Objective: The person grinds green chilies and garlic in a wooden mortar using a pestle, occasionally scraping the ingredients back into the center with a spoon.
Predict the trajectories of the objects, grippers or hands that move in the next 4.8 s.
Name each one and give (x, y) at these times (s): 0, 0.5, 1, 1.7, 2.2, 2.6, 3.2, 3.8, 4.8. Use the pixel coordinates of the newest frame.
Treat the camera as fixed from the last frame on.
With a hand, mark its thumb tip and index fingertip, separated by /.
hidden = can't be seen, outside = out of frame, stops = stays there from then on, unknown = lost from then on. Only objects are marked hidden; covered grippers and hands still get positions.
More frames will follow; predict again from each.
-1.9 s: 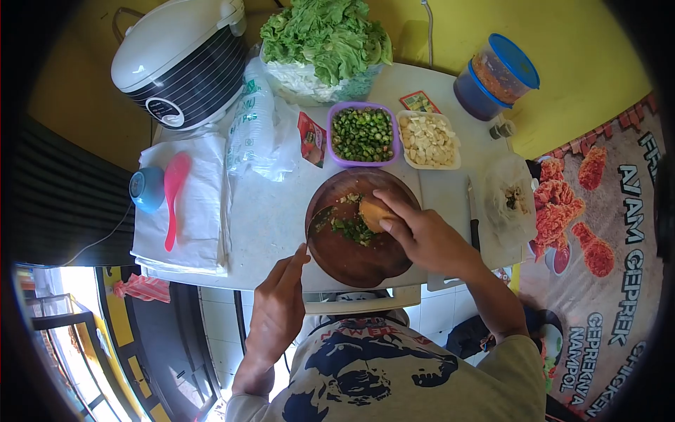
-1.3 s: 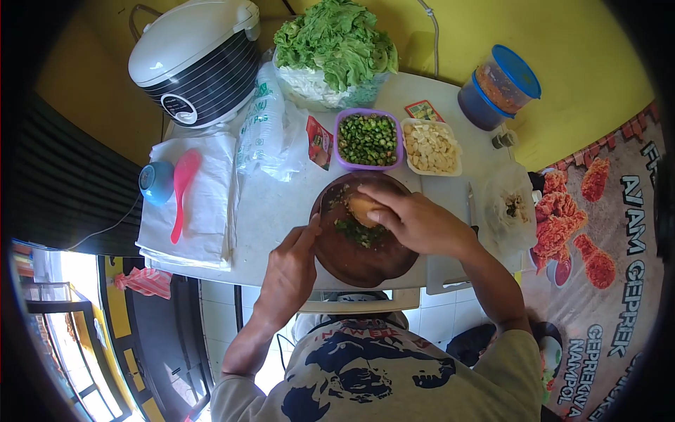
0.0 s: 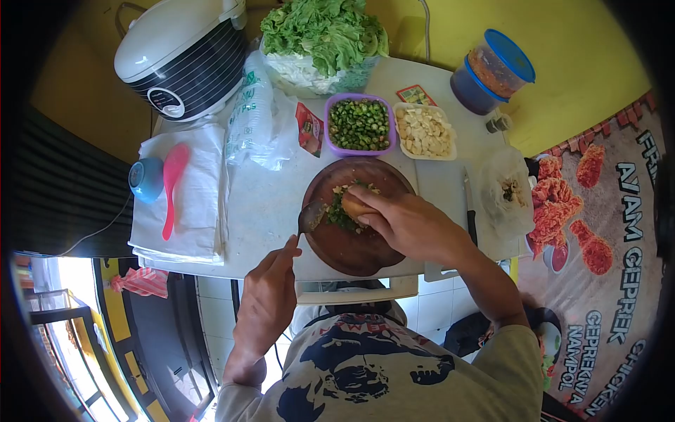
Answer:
wooden pestle: (361, 208) (374, 230) (353, 205) (402, 194) (364, 212) (356, 204) (399, 186) (348, 205) (360, 228)
metal spoon: (307, 223) (317, 211) (307, 206) (353, 202) (310, 209) (309, 204) (347, 199) (306, 210) (315, 210)
left hand: (286, 268)/(295, 237) (297, 259)/(310, 229) (289, 249)/(299, 219) (326, 249)/(345, 219) (290, 256)/(301, 225) (289, 250)/(300, 221) (319, 237)/(337, 212) (286, 259)/(295, 226) (298, 261)/(310, 225)
right hand: (366, 222)/(359, 190) (377, 257)/(377, 213) (361, 221)/(349, 190) (409, 187)/(398, 173) (371, 229)/(362, 190) (367, 229)/(358, 198) (407, 171)/(393, 163) (356, 221)/(347, 192) (365, 259)/(358, 214)

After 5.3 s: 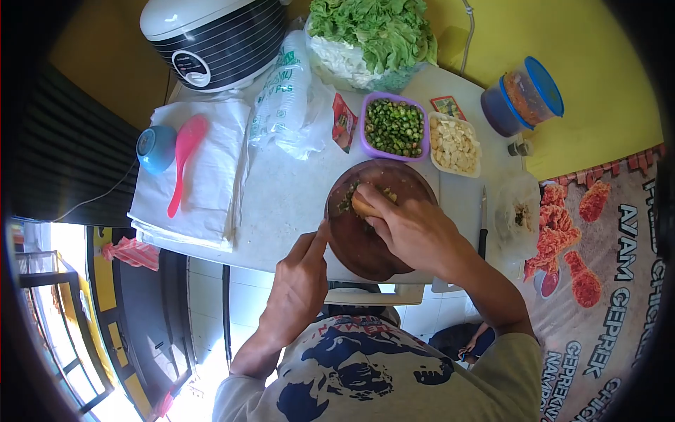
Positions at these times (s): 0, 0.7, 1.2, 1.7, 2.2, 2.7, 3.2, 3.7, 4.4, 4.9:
wooden pestle: (368, 206) (410, 213) (404, 215) (381, 221) (371, 214) (415, 199) (382, 217) (377, 213) (384, 229) (377, 221)
metal spoon: (332, 207) (349, 208) (355, 215) (338, 203) (339, 207) (362, 195) (338, 209) (336, 204) (344, 209) (341, 203)
left hand: (311, 260)/(325, 226) (321, 259)/(340, 224) (326, 265)/(347, 231) (312, 251)/(330, 216) (311, 257)/(328, 222) (339, 237)/(357, 205) (311, 259)/(330, 225) (308, 252)/(327, 216) (317, 258)/(336, 225) (309, 251)/(331, 219)
right hand: (372, 229)/(367, 193) (412, 231)/(417, 190) (407, 222)/(409, 182) (389, 243)/(379, 211) (376, 230)/(366, 199) (421, 200)/(411, 176) (392, 232)/(381, 198) (385, 226)/(375, 197) (385, 254)/(384, 214) (386, 246)/(373, 212)

